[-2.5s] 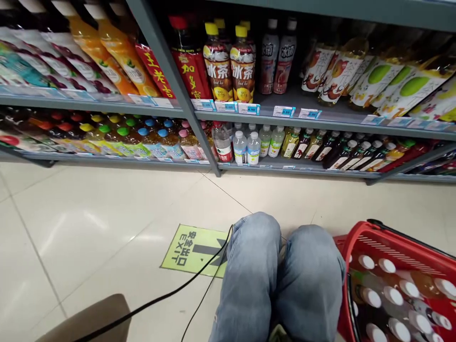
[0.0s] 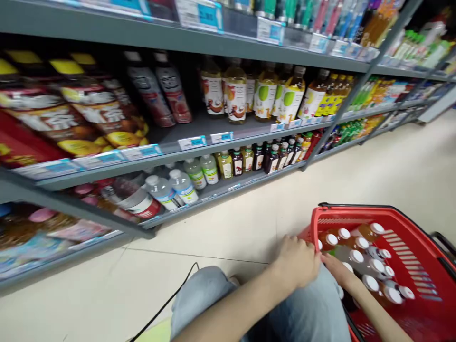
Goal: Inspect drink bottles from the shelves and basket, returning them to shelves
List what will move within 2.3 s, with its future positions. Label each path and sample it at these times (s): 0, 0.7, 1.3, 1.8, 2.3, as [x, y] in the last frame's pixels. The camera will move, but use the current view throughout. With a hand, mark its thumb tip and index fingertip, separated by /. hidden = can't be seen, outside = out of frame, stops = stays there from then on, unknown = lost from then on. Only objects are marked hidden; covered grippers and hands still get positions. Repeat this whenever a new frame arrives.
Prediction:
pink and white peach drink bottle: hidden hidden [324, 196] [244, 162] [236, 175]
left hand: [320, 256]/[308, 255] [320, 261]/[316, 251] [325, 245]/[312, 198] [256, 184]/[236, 173] [215, 184]/[229, 177]

